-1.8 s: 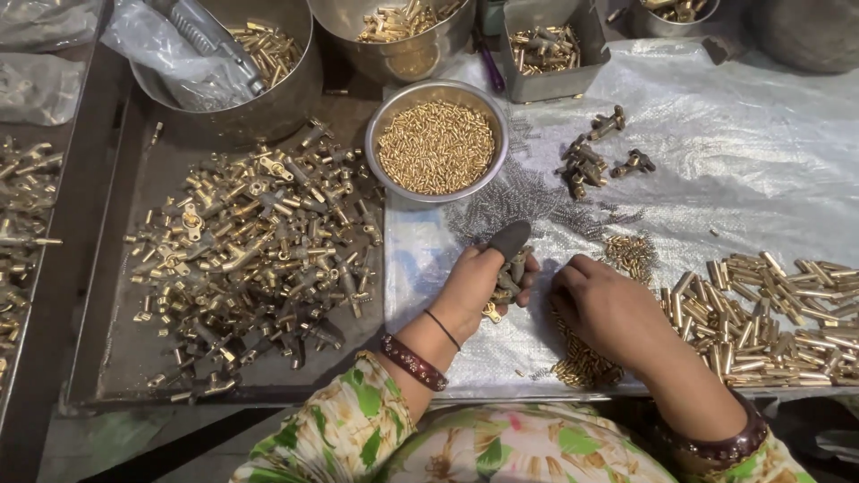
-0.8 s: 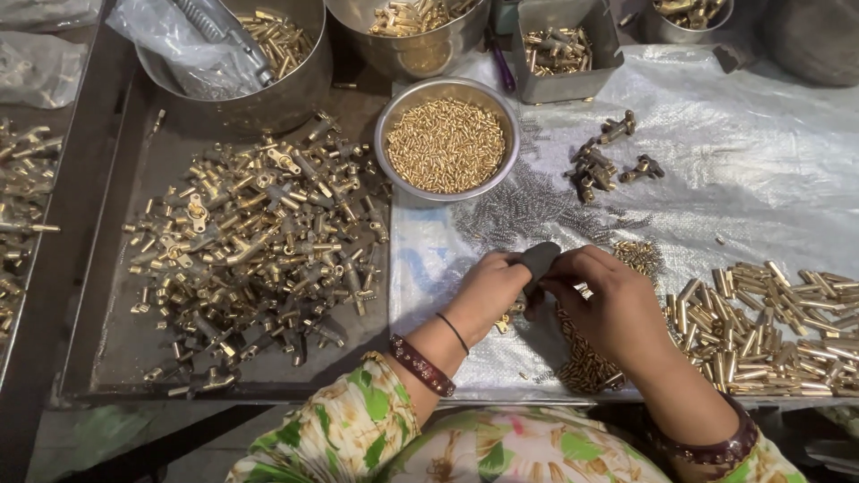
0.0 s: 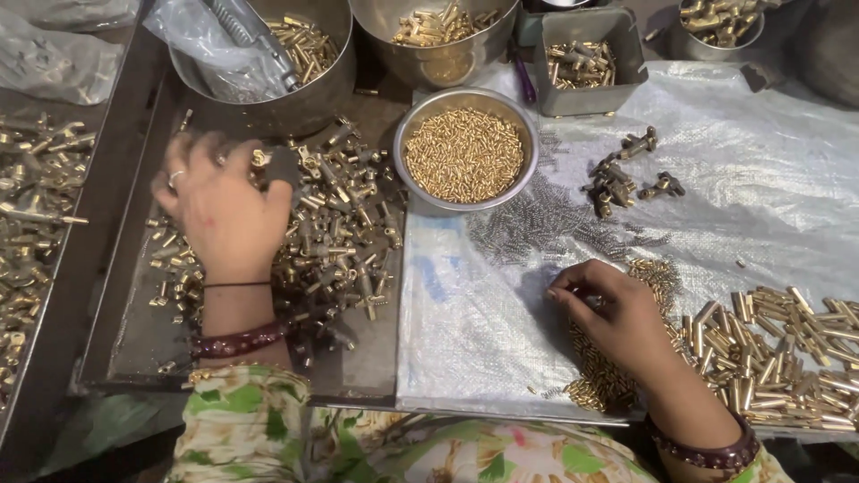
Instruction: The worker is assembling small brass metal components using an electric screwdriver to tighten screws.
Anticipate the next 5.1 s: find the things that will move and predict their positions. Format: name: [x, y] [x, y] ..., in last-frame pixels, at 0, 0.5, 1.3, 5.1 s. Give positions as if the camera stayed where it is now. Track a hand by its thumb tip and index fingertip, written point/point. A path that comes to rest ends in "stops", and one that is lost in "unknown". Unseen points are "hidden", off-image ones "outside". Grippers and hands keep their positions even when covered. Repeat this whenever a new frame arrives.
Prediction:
small bunch of dark brass fittings: [662, 186] [662, 194] [558, 299] [802, 305]
left hand: [280, 181]/[260, 149] [596, 336]/[613, 317] [556, 283]/[582, 280] outside/[503, 372]
right hand: [559, 298]/[562, 286] [650, 199]/[655, 180] [621, 256]/[620, 238] outside

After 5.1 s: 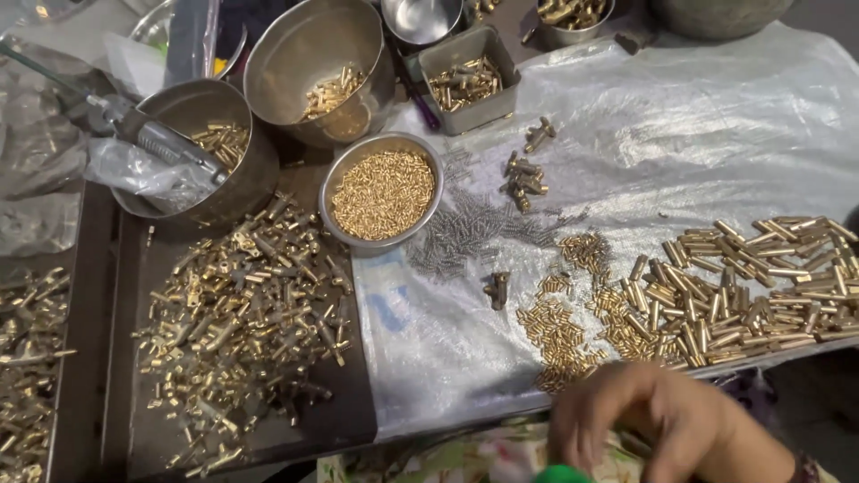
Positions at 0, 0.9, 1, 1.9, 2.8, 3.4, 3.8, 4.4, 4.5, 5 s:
small bunch of dark brass fittings: [497, 288] [501, 283] [491, 290] [495, 288] [503, 285] [487, 304] [479, 297] stops
left hand: outside/[197, 429] [510, 301]/[511, 278] [510, 303]/[511, 283] [514, 300]/[517, 283] [506, 311]/[518, 273] [494, 278]/[509, 296] [484, 270]/[499, 285] [472, 252]/[491, 276] [473, 254]/[491, 278] [487, 273]/[495, 295]
right hand: outside/[598, 461] [545, 281]/[551, 260] [545, 274]/[554, 254] [598, 253]/[595, 240] [527, 268]/[520, 256] [545, 266]/[541, 244] [539, 285]/[538, 267] [499, 295]/[494, 279] [496, 294]/[492, 279] [527, 204]/[529, 192]

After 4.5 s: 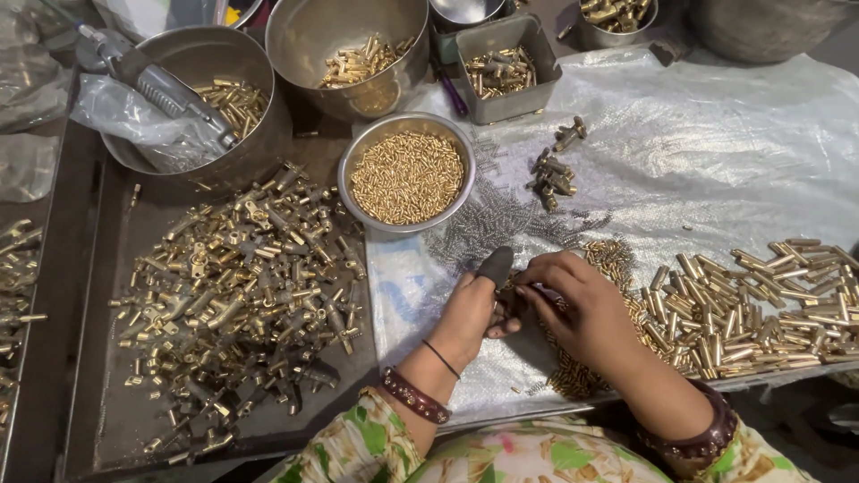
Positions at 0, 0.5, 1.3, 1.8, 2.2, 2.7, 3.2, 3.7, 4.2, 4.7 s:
small bunch of dark brass fittings: [506, 295] [504, 299] [500, 288] [512, 284] [513, 289] [516, 274] [513, 274] [512, 275] stops
left hand: [503, 253]/[517, 278] [511, 273]/[516, 296] [508, 292]/[526, 270] [528, 294]/[541, 284] [523, 307]/[547, 287] [526, 283]/[541, 271] [524, 294]/[541, 276] stops
right hand: [527, 296]/[525, 280] [561, 208]/[564, 195] [591, 219]/[578, 198] [573, 219]/[573, 205] [586, 217]/[588, 202] [576, 271]/[564, 256] [566, 280]/[554, 269] [559, 279]/[554, 266] [560, 279]/[559, 262] [563, 279]/[562, 263]

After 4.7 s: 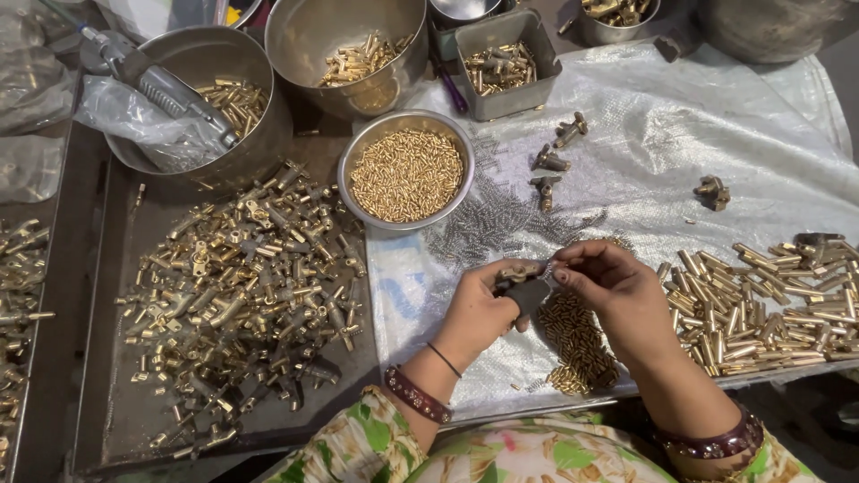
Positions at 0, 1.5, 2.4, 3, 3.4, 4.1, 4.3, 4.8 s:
small bunch of dark brass fittings: [517, 278] [524, 287] [517, 315] [512, 297] [508, 305] [512, 308] [508, 303] [221, 269]
left hand: [528, 294]/[542, 272] [535, 306]/[543, 287] [539, 291]/[549, 302] [516, 265]/[530, 294] [510, 255]/[519, 291] [509, 267]/[530, 291] [509, 256]/[530, 287] [243, 286]/[223, 264]
right hand: [564, 276]/[563, 260] [672, 257]/[683, 241] [556, 307]/[552, 284] [557, 285]/[554, 268] [533, 303]/[525, 287] [540, 302]/[544, 286] [550, 301]/[550, 283] [809, 230]/[816, 228]

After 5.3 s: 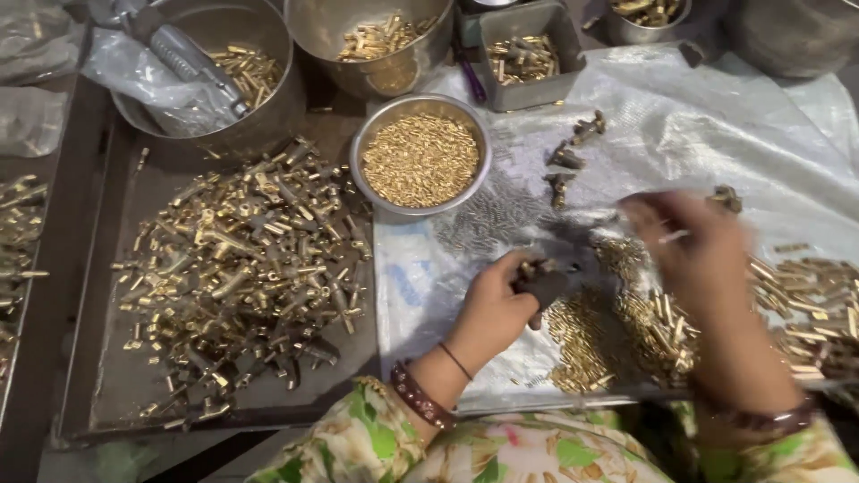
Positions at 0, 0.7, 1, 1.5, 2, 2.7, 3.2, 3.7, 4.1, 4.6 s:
dark brass flanged fitting: [725, 200] [512, 276] [502, 260] [514, 271] [522, 282] [520, 290] [519, 293] [527, 296] [501, 266] [513, 276]
dark brass tube fitting: [533, 271] [504, 245] [493, 243] [515, 259] [524, 267] [527, 272] [526, 272] [528, 280] [506, 254] [515, 269]
left hand: [541, 294]/[541, 262] [522, 280]/[532, 229] [525, 268]/[527, 249] [526, 291]/[543, 268] [524, 295]/[533, 270] [528, 297]/[541, 266] [529, 298]/[556, 260] [543, 301]/[543, 278] [538, 282]/[535, 268] [539, 289]/[541, 282]
right hand: [631, 215]/[637, 201] [583, 242]/[580, 224] [555, 300]/[547, 274] [568, 270]/[562, 256] [574, 269]/[569, 255] [579, 267]/[569, 255] [576, 271]/[570, 254] [549, 307]/[549, 280] [726, 239]/[733, 233] [619, 259]/[615, 233]

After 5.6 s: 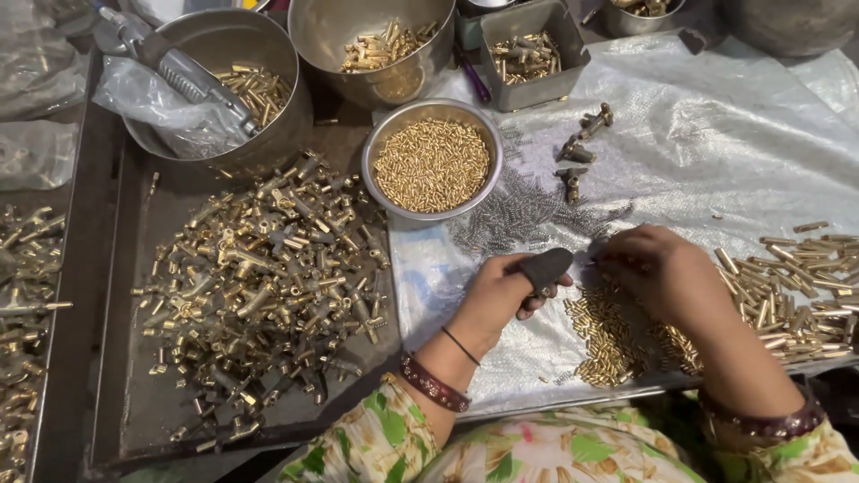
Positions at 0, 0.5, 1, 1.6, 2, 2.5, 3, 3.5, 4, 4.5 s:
dark brass flanged fitting: [540, 288] [530, 279] [536, 289] [521, 271] [522, 275] [521, 270] [522, 272] [515, 268] [514, 269] [516, 275]
dark brass tube fitting: [536, 268] [534, 265] [528, 261] [522, 255] [519, 247] [521, 249] [523, 252] [505, 233] stops
left hand: [550, 262]/[565, 282] [527, 235]/[547, 276] [536, 253]/[543, 279] [508, 229]/[538, 269] [498, 222]/[532, 258] [499, 227]/[525, 253] [506, 225]/[529, 246] [518, 246]/[530, 240] [508, 248]/[515, 243] [519, 244]/[525, 243]
right hand: [614, 264]/[604, 246] [578, 274]/[571, 256] [559, 286]/[558, 271] [803, 225]/[801, 213] [564, 257]/[556, 242] [551, 256]/[545, 244] [547, 264]/[539, 248] [599, 284]/[592, 268] [565, 279]/[560, 261] [534, 288]/[534, 274]

